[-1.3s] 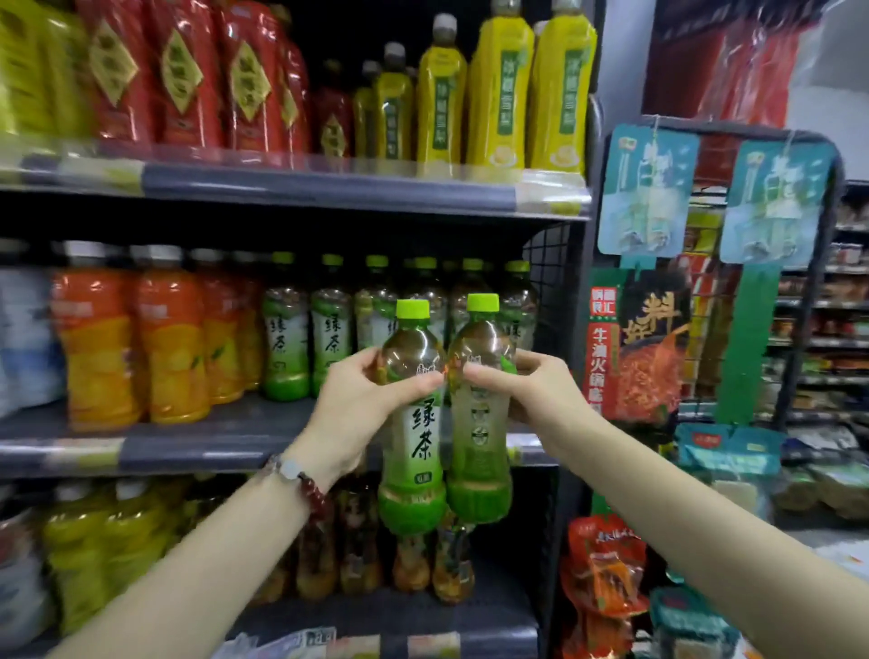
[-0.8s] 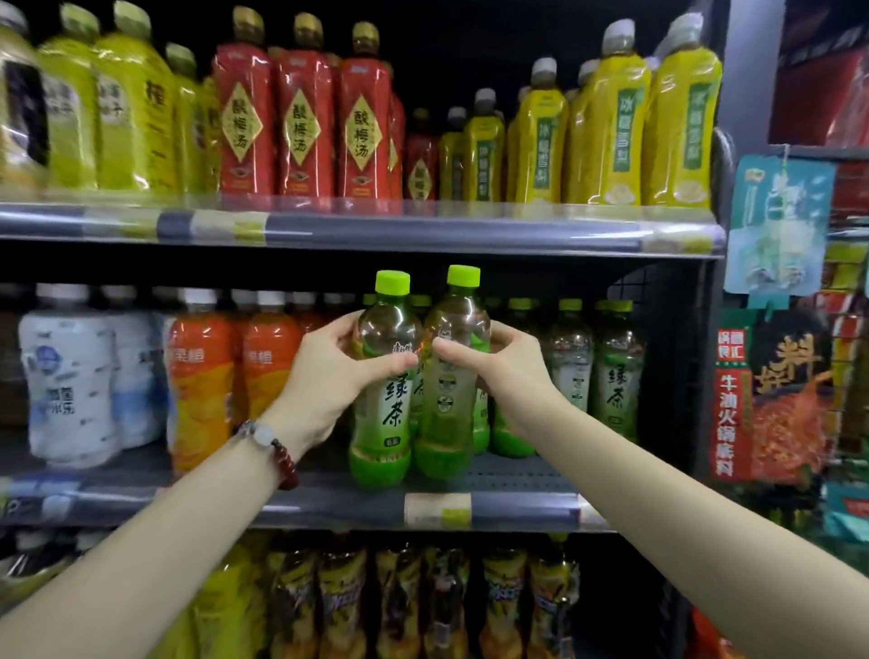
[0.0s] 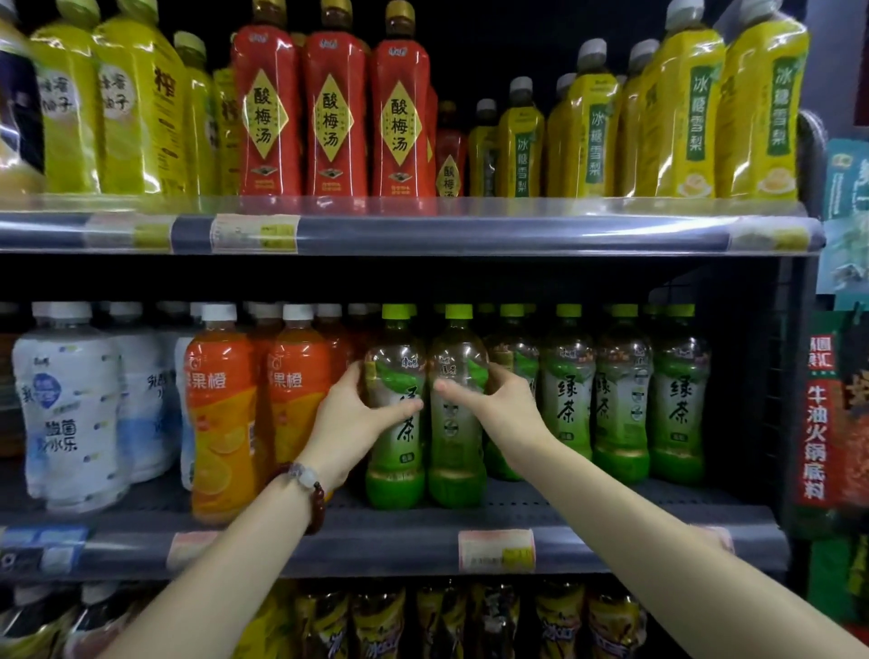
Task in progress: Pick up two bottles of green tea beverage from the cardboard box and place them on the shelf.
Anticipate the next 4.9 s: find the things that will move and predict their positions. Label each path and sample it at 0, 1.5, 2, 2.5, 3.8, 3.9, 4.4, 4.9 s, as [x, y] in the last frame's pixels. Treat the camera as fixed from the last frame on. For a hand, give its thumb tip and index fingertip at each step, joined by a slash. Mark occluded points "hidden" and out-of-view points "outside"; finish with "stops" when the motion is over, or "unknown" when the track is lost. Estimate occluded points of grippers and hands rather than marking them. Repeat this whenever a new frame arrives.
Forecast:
green tea bottle with green cap: [395, 410] [419, 414] stops
green tea bottle with green cap: [458, 408] [435, 401] stops
left hand: [422, 403]/[397, 365] [647, 596]/[631, 555] outside outside outside outside outside outside
right hand: [431, 385]/[476, 358] [723, 609]/[704, 570] outside outside outside outside outside outside

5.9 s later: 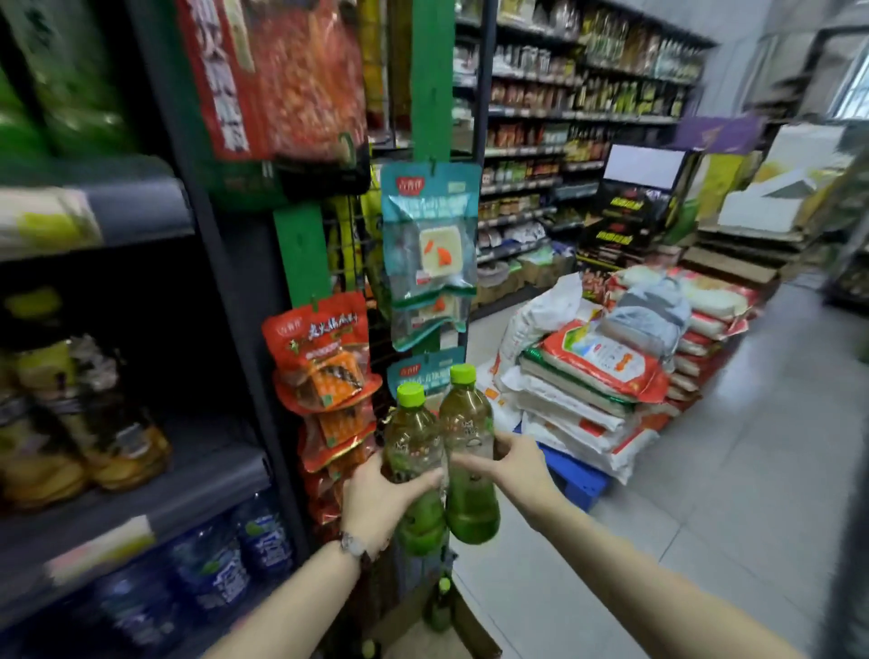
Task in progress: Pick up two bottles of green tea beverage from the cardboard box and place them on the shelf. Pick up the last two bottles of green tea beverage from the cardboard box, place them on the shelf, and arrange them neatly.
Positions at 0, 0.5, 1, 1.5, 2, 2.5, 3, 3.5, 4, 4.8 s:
green tea bottle with green cap: [415, 469] [243, 349] outside outside outside outside outside outside outside outside
green tea bottle with green cap: [468, 455] [312, 305] [21, 96] outside outside outside outside outside outside outside
left hand: [445, 471]/[420, 452] [269, 331]/[240, 326] outside unknown
right hand: [452, 464]/[457, 447] [304, 316]/[320, 302] outside/[6, 74] unknown

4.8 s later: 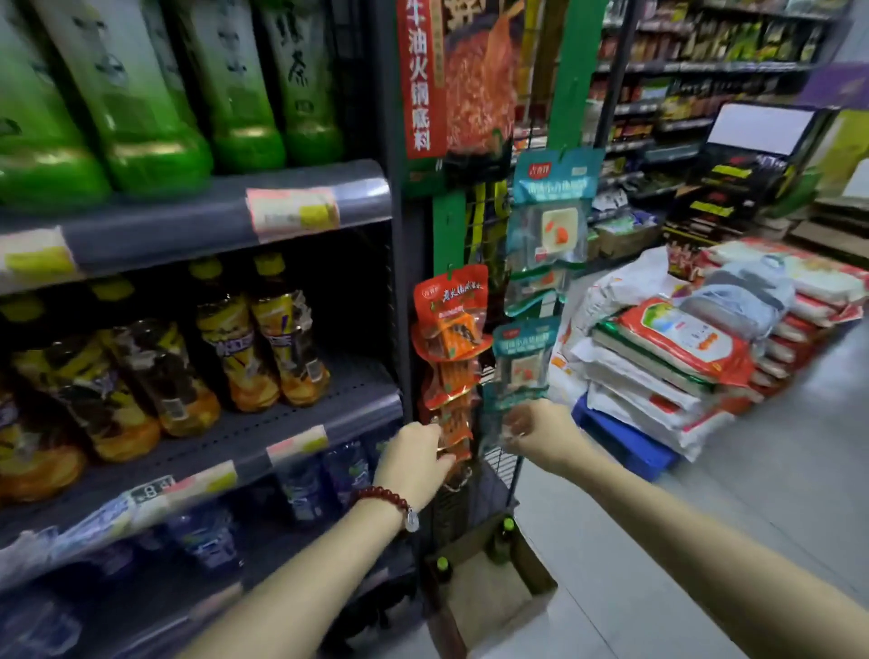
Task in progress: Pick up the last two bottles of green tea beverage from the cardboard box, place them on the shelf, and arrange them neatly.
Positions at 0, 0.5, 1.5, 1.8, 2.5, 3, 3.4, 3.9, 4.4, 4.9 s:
green tea bottle with green cap: [443, 580] [443, 580] [443, 580] [454, 581] [456, 571] [469, 567] [466, 569] [468, 535] [486, 484] [465, 392]
green tea bottle with green cap: [502, 541] [502, 541] [502, 541] [508, 548] [504, 549] [503, 548] [504, 556] [499, 534] [526, 468] [531, 381]
left hand: [455, 447]/[441, 446] [470, 516]/[459, 515] [449, 575]/[440, 572] [456, 568]/[445, 566] [473, 575]/[449, 556] [475, 577]/[457, 558] [478, 569]/[451, 555] [482, 533]/[458, 513] [510, 481]/[482, 452] [504, 373]/[456, 310]
right hand: [504, 446]/[505, 436] [514, 518]/[514, 511] [509, 562]/[509, 552] [510, 540]/[515, 531] [493, 556]/[504, 531] [497, 560]/[506, 531] [496, 565]/[507, 542] [490, 544]/[498, 516] [514, 478]/[526, 442] [503, 381]/[535, 319]

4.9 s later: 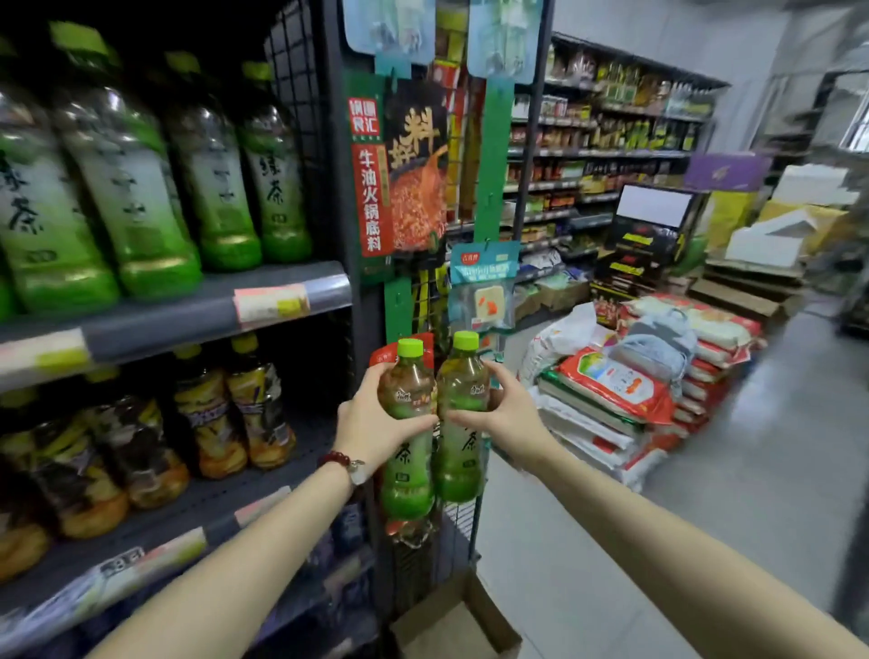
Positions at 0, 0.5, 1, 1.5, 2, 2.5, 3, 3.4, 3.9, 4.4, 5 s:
green tea bottle with green cap: [30, 190] [30, 190] [30, 190] [30, 190] [30, 190] [30, 190] [30, 190] [30, 190] [30, 190] [30, 190] [7, 183]
green tea bottle with green cap: [407, 432] [326, 306] [168, 126] [185, 136] [208, 151] [208, 159] [207, 164] stops
green tea bottle with green cap: [462, 419] [393, 288] [277, 127] [279, 146] [284, 140] [285, 166] stops
left hand: [439, 414]/[398, 362] [361, 274]/[292, 211] [225, 110]/outside [240, 138]/[143, 34] [249, 129]/[150, 57] [240, 185]/[152, 117] [242, 208]/[188, 190] [247, 212]/[182, 183] [218, 228]/[184, 190] [107, 239]/[68, 199] [37, 215]/outside
right hand: [439, 421]/[464, 366] [379, 269]/[393, 208] [243, 111]/[274, 23] [247, 138]/[285, 65] [250, 121]/[291, 65] [260, 174]/[305, 124] [271, 208]/[292, 196] [270, 208]/[294, 198] [300, 233]/[304, 216] [210, 241]/[213, 212] [96, 224]/[152, 201]

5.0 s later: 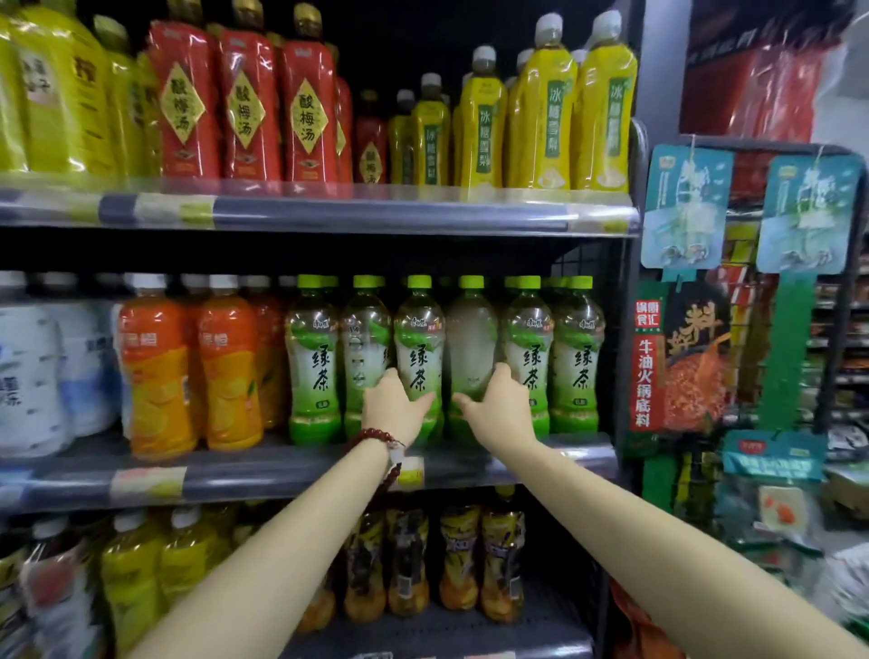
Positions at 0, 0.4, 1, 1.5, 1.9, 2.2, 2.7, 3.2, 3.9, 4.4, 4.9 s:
left hand: [434, 384]/[396, 369] [428, 380]/[391, 359] [426, 385]/[391, 358] [428, 389]/[397, 364] [429, 392]/[401, 366] [426, 394]/[395, 367] [425, 407]/[398, 381] [375, 418]/[362, 401] [314, 395]/[293, 370] [307, 390]/[290, 368] [309, 400]/[305, 376]
right hand: [458, 390]/[488, 377] [455, 378]/[488, 363] [442, 386]/[491, 359] [461, 380]/[495, 363] [465, 384]/[496, 356] [466, 387]/[492, 372] [479, 405]/[492, 395] [438, 413]/[443, 397] [362, 389]/[382, 371] [352, 385]/[381, 362] [347, 388]/[384, 361]

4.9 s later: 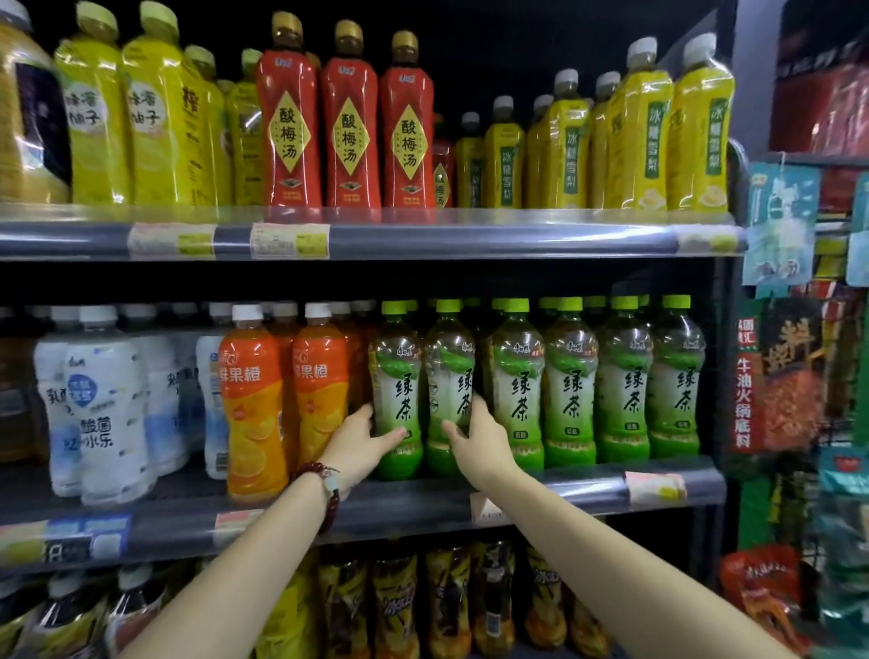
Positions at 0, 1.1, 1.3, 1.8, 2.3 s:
left hand: [407, 433]/[394, 406] [421, 443]/[403, 408] [428, 434]/[390, 393] [418, 437]/[388, 412] [400, 441]/[373, 406]
right hand: [448, 419]/[476, 388] [451, 419]/[473, 411] [455, 415]/[484, 402] [448, 429]/[474, 426] [452, 437]/[468, 429]

